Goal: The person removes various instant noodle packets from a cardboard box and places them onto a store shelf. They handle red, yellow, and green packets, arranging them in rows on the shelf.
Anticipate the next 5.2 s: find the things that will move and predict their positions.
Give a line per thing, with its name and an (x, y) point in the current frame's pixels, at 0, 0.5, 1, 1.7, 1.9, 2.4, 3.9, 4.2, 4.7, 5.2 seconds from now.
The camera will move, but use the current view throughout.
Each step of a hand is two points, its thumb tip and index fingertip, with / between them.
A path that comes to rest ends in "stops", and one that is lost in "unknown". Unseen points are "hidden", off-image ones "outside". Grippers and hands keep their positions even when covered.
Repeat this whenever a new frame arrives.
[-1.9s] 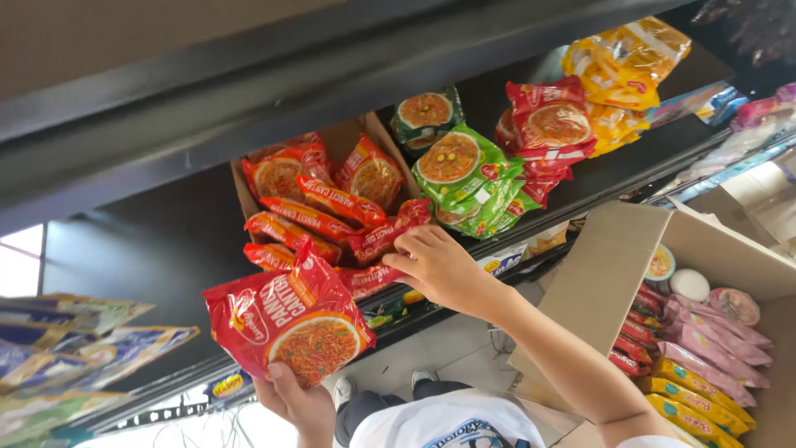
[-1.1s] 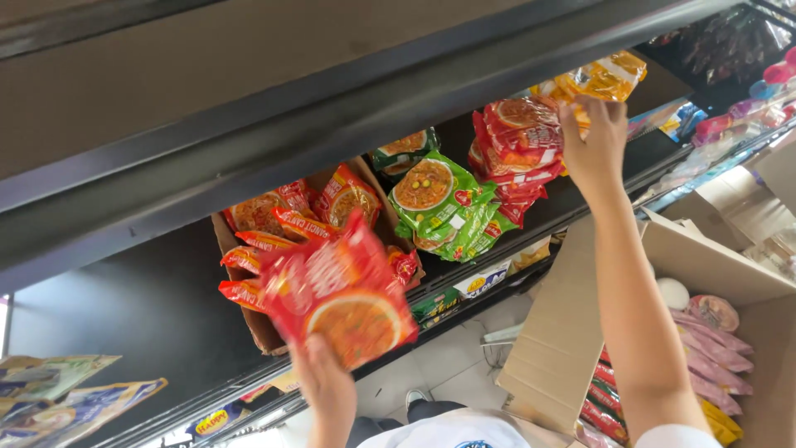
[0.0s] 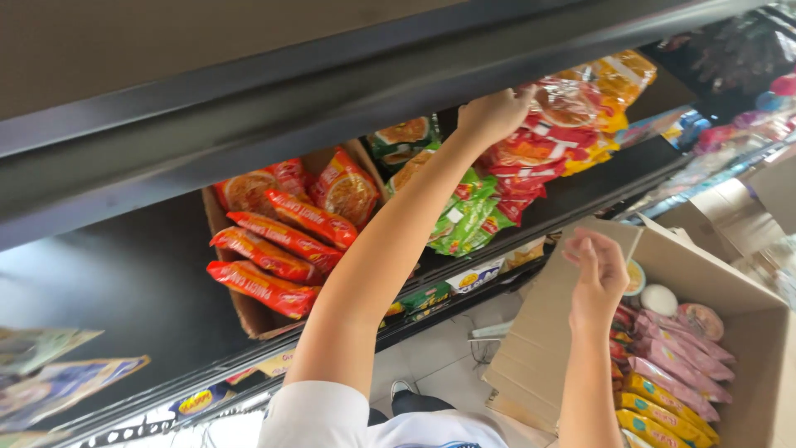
dark red noodle packet: (566, 100) (504, 127) stops
red pancit canton packet: (342, 283) (342, 283) (292, 327) (173, 330) (119, 365) (167, 341) (360, 327) (380, 302) (372, 323) (309, 287)
orange noodle packet: (264, 289) (264, 289) (255, 323) (247, 429) outside (225, 433) (256, 353) (335, 245) (337, 250) (321, 264)
stack of light green noodle packets: (458, 208) (458, 208) (458, 208) (458, 208) (458, 208) (458, 208) (406, 222) (427, 212) (399, 228) (399, 228)
left hand: (534, 85)/(514, 66) (362, 211)/(348, 186) (250, 334)/(266, 297) outside/(237, 441) outside outside/(188, 430) (220, 357)/(211, 336) (301, 249)/(305, 240) (302, 253)/(308, 246) (304, 269)/(293, 255)
right hand: (587, 242)/(580, 235) (492, 234)/(492, 221) (367, 295)/(346, 269) (292, 254)/(294, 226) (202, 284)/(195, 256) (293, 253)/(285, 233) (366, 252)/(366, 240) (385, 241)/(381, 222) (394, 235)/(395, 226) (388, 209)/(381, 195)

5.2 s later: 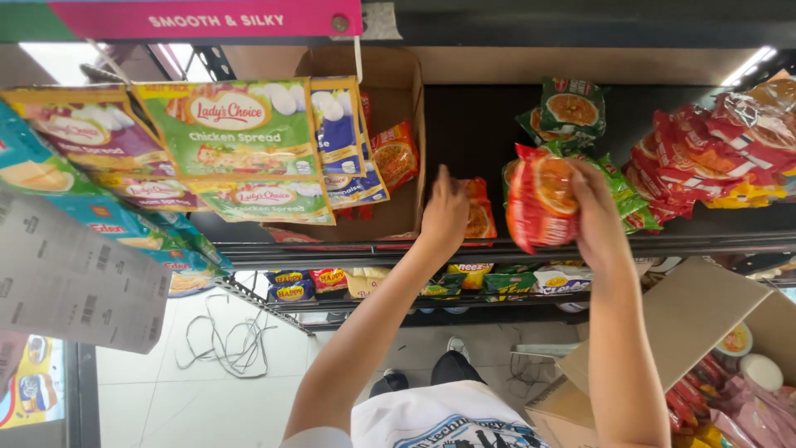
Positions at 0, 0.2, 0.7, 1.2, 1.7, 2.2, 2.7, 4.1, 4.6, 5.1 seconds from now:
red pancit canton packet: (544, 199) (486, 196) (496, 200) stops
orange noodle packet: (473, 209) (437, 196) hidden hidden hidden hidden hidden hidden hidden hidden
orange noodle packet: (393, 157) (393, 157) (387, 158) (391, 137) (510, 162) (506, 186) (493, 198) stops
orange noodle packet: (383, 175) (383, 175) (383, 175) (383, 175) (349, 167) (425, 166) (500, 176) (509, 187) (504, 189) (522, 168)
orange noodle packet: (344, 151) (344, 151) (344, 151) (344, 151) (344, 151) (344, 151) (344, 151) (522, 114) (524, 147) (496, 128)
orange noodle packet: (405, 111) (405, 111) (405, 111) (405, 111) (405, 111) (405, 111) (405, 111) (405, 111) (405, 111) (342, 122)
left hand: (454, 209)/(450, 193) (440, 230)/(443, 216) (387, 247)/(392, 236) (379, 216)/(373, 182) (371, 201)/(352, 173) (415, 201)/(410, 190) (505, 252)/(523, 219) (467, 139)/(456, 134) (476, 154)/(468, 146) (367, 170)/(371, 136)
right hand: (579, 175)/(568, 163) (504, 169)/(504, 161) (394, 171)/(408, 143) (391, 174)/(402, 132) (515, 187)/(517, 164) (505, 194)/(505, 174) (528, 189)/(529, 176) (509, 194)/(514, 178) (532, 181)/(533, 158) (518, 191)/(525, 159)

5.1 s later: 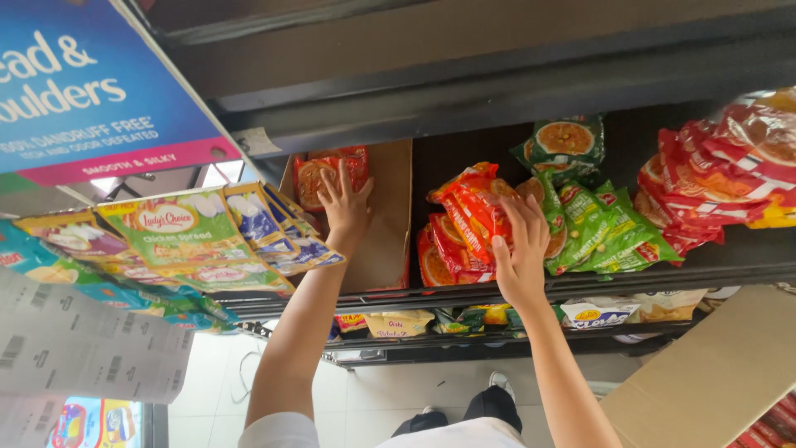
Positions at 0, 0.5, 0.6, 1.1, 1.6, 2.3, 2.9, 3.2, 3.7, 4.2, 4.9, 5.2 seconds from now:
orange noodle packet: (479, 221) (486, 219) (485, 220) (485, 200) stops
orange noodle packet: (320, 182) (331, 190) (343, 201) (352, 233) (352, 235) (357, 239) (347, 228) (392, 218) (451, 198) (440, 196) stops
orange noodle packet: (352, 163) (365, 170) (380, 188) (372, 219) (371, 224) (508, 202) (491, 174) stops
left hand: (370, 210)/(370, 178) (367, 198)/(371, 189) (371, 220)/(377, 209) (372, 260)/(362, 245) (371, 265)/(360, 240) (372, 269)/(368, 227) (354, 261)/(342, 219) (411, 250)/(396, 203) (476, 218)/(443, 177) (423, 284)/(413, 254) (295, 284)/(285, 281) (333, 275)/(323, 273)
right hand: (496, 235)/(503, 200) (496, 238)/(505, 204) (496, 238)/(506, 205) (406, 243)/(400, 230) (379, 213)/(393, 193) (564, 187)/(551, 186) (510, 181)/(519, 199) (529, 173)/(515, 173) (547, 179)/(531, 177) (527, 175)/(515, 185) (447, 294)/(435, 295) (476, 302)/(463, 303)

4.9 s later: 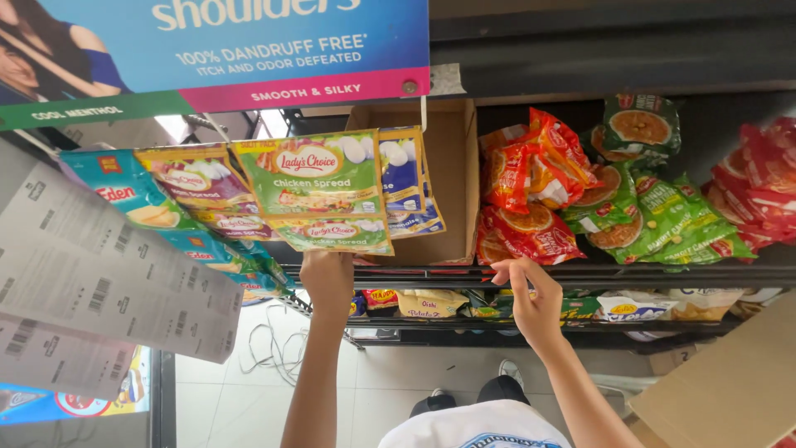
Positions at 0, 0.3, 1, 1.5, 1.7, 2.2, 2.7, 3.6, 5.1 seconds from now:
orange noodle packet: hidden (395, 252) (565, 210) (527, 199) (534, 206) stops
large open cardboard box: (734, 392) (734, 392) (734, 392) (734, 392) (734, 392) (734, 392) (734, 392) outside outside
left hand: (348, 248)/(338, 243) (392, 240)/(381, 238) (549, 268)/(564, 260) (521, 268)/(528, 255) (540, 276)/(547, 260) (608, 361)/(624, 351) outside outside (657, 359)/(675, 351)
right hand: (513, 266)/(498, 267) (542, 276)/(525, 277) (635, 304)/(615, 297) (536, 249)/(547, 224) (560, 273)/(575, 242) (658, 416)/(662, 390) outside outside outside

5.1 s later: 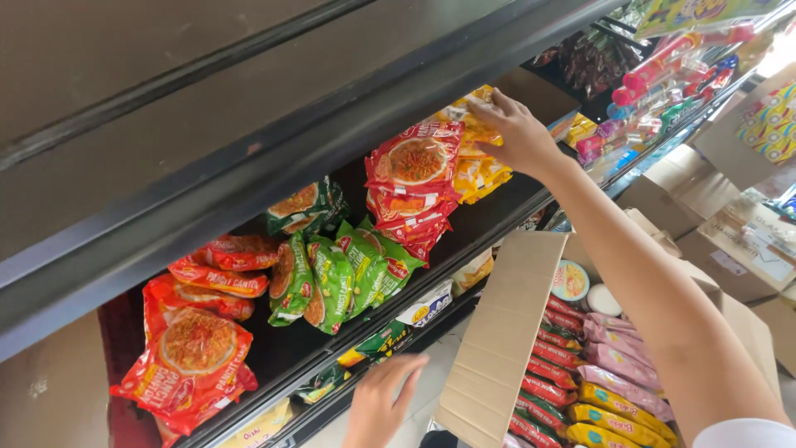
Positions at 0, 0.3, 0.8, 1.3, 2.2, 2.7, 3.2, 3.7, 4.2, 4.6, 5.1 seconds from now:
yellow noodle packet: (475, 109) (475, 111) (477, 114) (579, 146) (642, 307) (664, 332) (580, 269) (582, 247) (594, 237) stops
yellow noodle packet: hidden hidden hidden (481, 106) (512, 100) (518, 113) (531, 223) (558, 297) (584, 290) (556, 266) (578, 258)
left hand: (415, 374)/(421, 359) (457, 208)/(450, 159) (448, 181)/(437, 136) (489, 139)/(455, 101) (493, 121)/(497, 75) (484, 128)/(500, 97) (498, 240)/(488, 203) (552, 298)/(536, 289) (556, 331)/(545, 312) (530, 340)/(533, 330) (483, 330)/(487, 324)
right hand: (477, 148)/(467, 102) (473, 160)/(462, 113) (483, 131)/(487, 90) (606, 175)/(590, 155) (652, 341)/(626, 305) (693, 351)/(658, 324) (582, 274)/(594, 259) (605, 258)/(628, 259) (606, 286)/(604, 271) (560, 263)/(552, 246) (532, 211)/(538, 186)

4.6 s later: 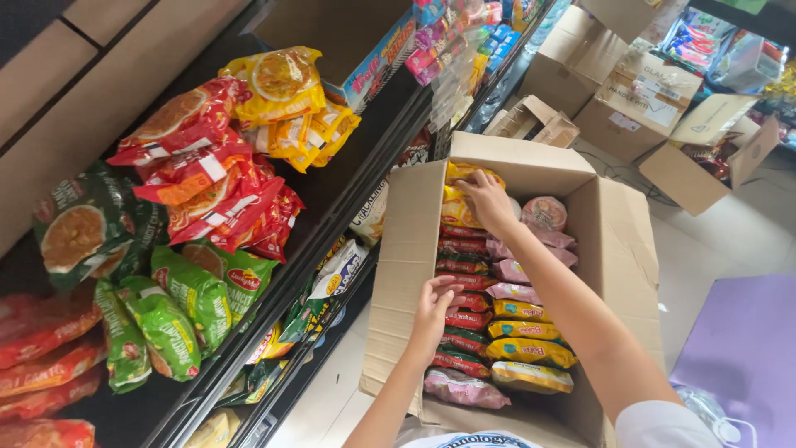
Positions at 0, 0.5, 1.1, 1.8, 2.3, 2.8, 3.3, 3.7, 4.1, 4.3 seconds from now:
yellow noodle packet: (276, 83) (276, 83) (297, 87) (478, 235) (490, 257) (538, 280) (474, 211) (467, 218) (469, 208) (469, 208)
yellow noodle packet: (289, 137) (289, 137) (289, 137) (298, 101) (327, 108) (250, 64) (401, 231) (467, 261) (466, 235) (470, 231)
left hand: (448, 291)/(451, 279) (391, 301)/(395, 293) (349, 300)/(355, 290) (321, 116)/(279, 71) (324, 153)/(282, 82) (276, 99)/(183, 26) (386, 244)/(365, 205) (454, 271)/(447, 239) (458, 231)/(467, 212) (460, 228)/(470, 204)
right hand: (466, 200)/(454, 185) (401, 164)/(397, 135) (339, 116)/(307, 84) (506, 273)/(511, 235) (528, 284)/(528, 270) (548, 301)/(537, 283) (479, 224)/(488, 206) (479, 232)/(491, 210) (500, 239)/(500, 226) (470, 254)/(485, 229)

